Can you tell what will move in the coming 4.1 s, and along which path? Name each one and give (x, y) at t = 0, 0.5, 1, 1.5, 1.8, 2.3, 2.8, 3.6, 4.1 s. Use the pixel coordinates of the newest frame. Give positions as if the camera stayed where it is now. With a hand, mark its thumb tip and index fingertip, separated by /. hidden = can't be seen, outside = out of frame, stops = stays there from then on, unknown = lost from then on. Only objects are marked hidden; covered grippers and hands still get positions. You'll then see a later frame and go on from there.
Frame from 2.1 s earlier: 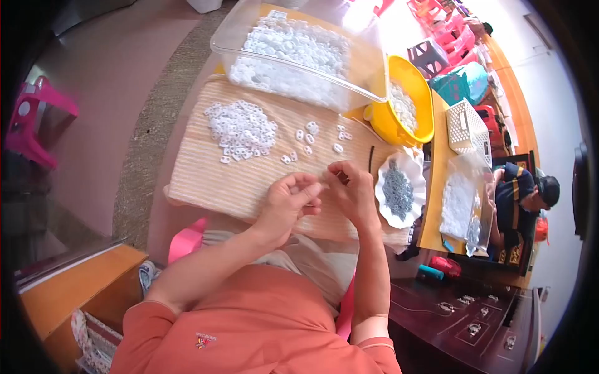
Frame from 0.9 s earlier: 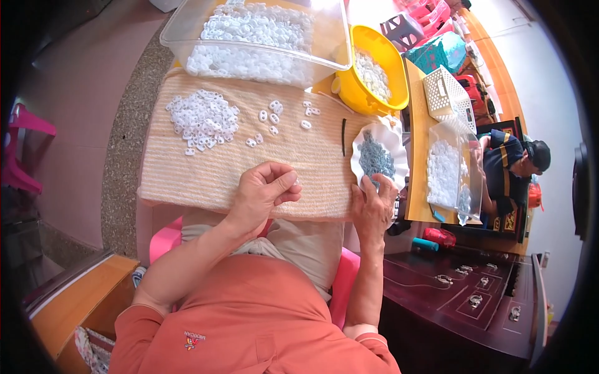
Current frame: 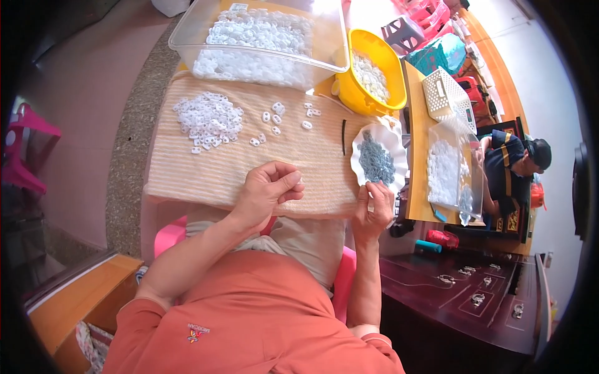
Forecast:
tiny metal spring: (368, 186) (310, 178) (307, 179) hidden hidden hidden hidden hidden hidden
right hand: (364, 190)/(367, 185) (320, 177)/(317, 172) (309, 185)/(309, 177) (310, 183)/(307, 184) (309, 185)/(308, 183) (309, 183)/(305, 184) (307, 182)/(304, 181) (308, 182)/(304, 182) (316, 174)/(318, 172)

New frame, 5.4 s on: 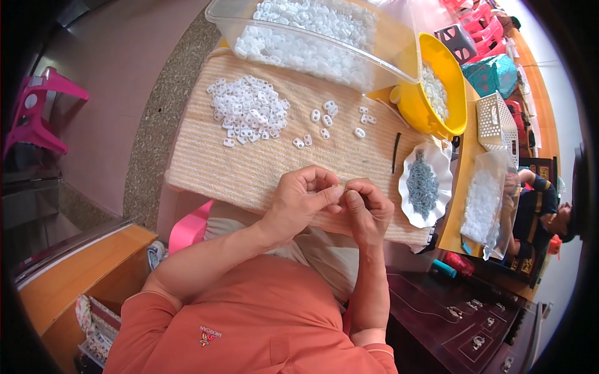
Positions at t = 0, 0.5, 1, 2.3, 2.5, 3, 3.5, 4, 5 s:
small white plastic cord-lock insert: (342, 186) (341, 189) (342, 188) (342, 192) (343, 195) (344, 198) (344, 190) (341, 184) (339, 182)
left hand: (340, 189)/(339, 184) (339, 191)/(343, 182) (339, 190)/(343, 182) (339, 196)/(343, 187) (341, 198)/(345, 190) (343, 201)/(348, 193) (341, 193)/(344, 186) (337, 184)/(341, 179) (334, 183)/(338, 175)

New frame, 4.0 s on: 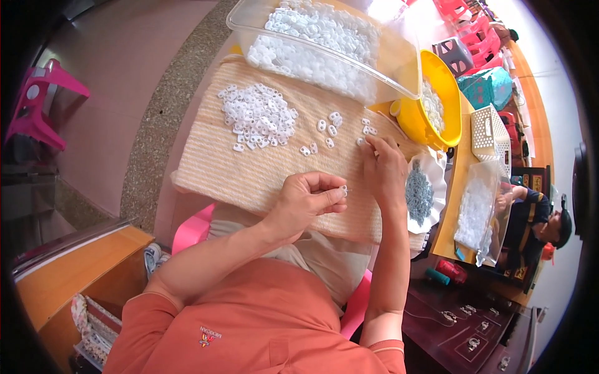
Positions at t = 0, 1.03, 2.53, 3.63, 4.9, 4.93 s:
white oval two-hole cord-lock shell: (360, 141) hidden (357, 183) (350, 190) (353, 195) (354, 196)
right hand: (369, 146)/(371, 139) (364, 154)/(363, 144) (354, 193)/(358, 176) (348, 201)/(349, 184) (346, 206)/(349, 189) (346, 206)/(348, 189)

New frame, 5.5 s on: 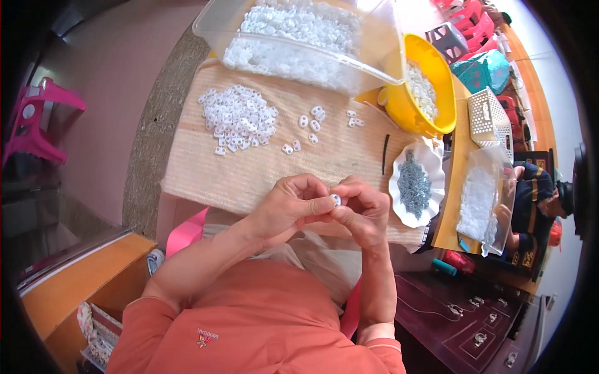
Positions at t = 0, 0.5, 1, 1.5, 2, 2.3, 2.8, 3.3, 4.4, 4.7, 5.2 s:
small white plastic cord-lock insert: (314, 138) (314, 138) (314, 138) (314, 138) (314, 138) (314, 138) (322, 160) (331, 182) (330, 182) (330, 185) (326, 182)
left hand: (329, 200)/(327, 199) (324, 188)/(325, 186) (321, 185)/(322, 183) (325, 187)/(324, 185) (319, 179)/(317, 177) (314, 173)/(312, 172) (308, 166)/(308, 166) (322, 183)/(329, 182) (323, 186)/(324, 181) (324, 188)/(325, 182) (322, 184)/(324, 176)
right hand: (327, 212)/(331, 191) (398, 159)/(402, 149) (400, 146)/(399, 133) (360, 171)/(356, 162) (345, 160)/(345, 152) (319, 145)/(323, 143) (317, 160)/(326, 159) (335, 188)/(341, 185) (335, 187)/(334, 186) stops

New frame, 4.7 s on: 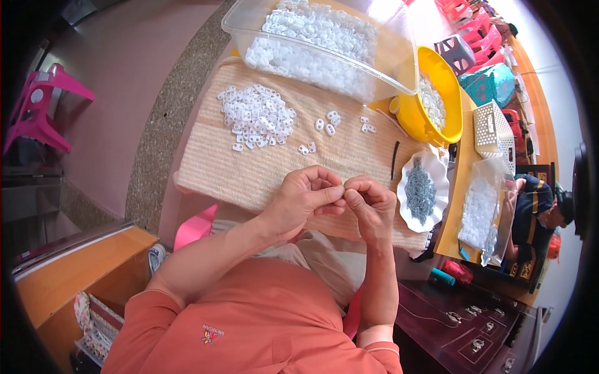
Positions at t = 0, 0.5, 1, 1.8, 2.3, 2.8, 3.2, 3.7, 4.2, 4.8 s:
small white plastic cord-lock insert: (343, 187) (339, 183) (340, 182) (338, 184) (339, 186) (337, 186) (339, 183) (332, 171) stops
white oval two-hole cord-lock shell: (330, 129) (330, 129) (330, 129) (330, 129) (330, 129) (330, 129) (330, 129) (330, 129) (338, 146) (347, 166)
tiny metal spring: hidden hidden (344, 186) (343, 185) (343, 186) (340, 185) (343, 181) (338, 170) (339, 170) hidden
left hand: (339, 188)/(339, 183) (336, 185)/(338, 177) (333, 182)/(338, 176) (334, 186)/(337, 179) (336, 189)/(338, 182) (337, 190)/(338, 182) (337, 184)/(339, 177) (330, 175)/(331, 166) (330, 174)/(329, 165) unknown
right hand: (346, 191)/(346, 189) (344, 191)/(344, 188) (348, 189)/(347, 185) (346, 189)/(345, 186) (346, 188)/(343, 189) (344, 189)/(340, 191) (348, 182)/(344, 183) (338, 136)/(341, 132) (332, 135)/(336, 130) (347, 166)/(347, 160)

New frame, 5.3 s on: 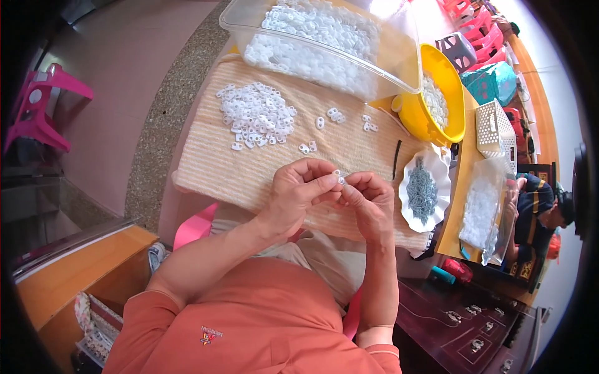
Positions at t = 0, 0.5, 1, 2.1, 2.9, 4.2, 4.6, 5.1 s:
small white plastic cord-lock insert: (337, 174) (337, 178) (339, 180) (341, 188) (342, 190) hidden hidden hidden
white oval two-hole cord-lock shell: (342, 180) (344, 186) (346, 188) (353, 188) (349, 190) (350, 199) (352, 200) (451, 130)
left hand: (330, 177)/(333, 169) (332, 180)/(334, 173) (333, 184)/(336, 175) (336, 187)/(339, 182) (338, 192)/(342, 184) (343, 199)/(342, 199) (345, 201)/(344, 201) (348, 200)/(347, 198)
right hand: (346, 187)/(347, 181) (342, 195)/(340, 180) (343, 198)/(341, 181) (350, 198)/(351, 179) (346, 200)/(348, 181) (342, 211)/(345, 188) (338, 213)/(344, 194) (445, 135)/(447, 133)

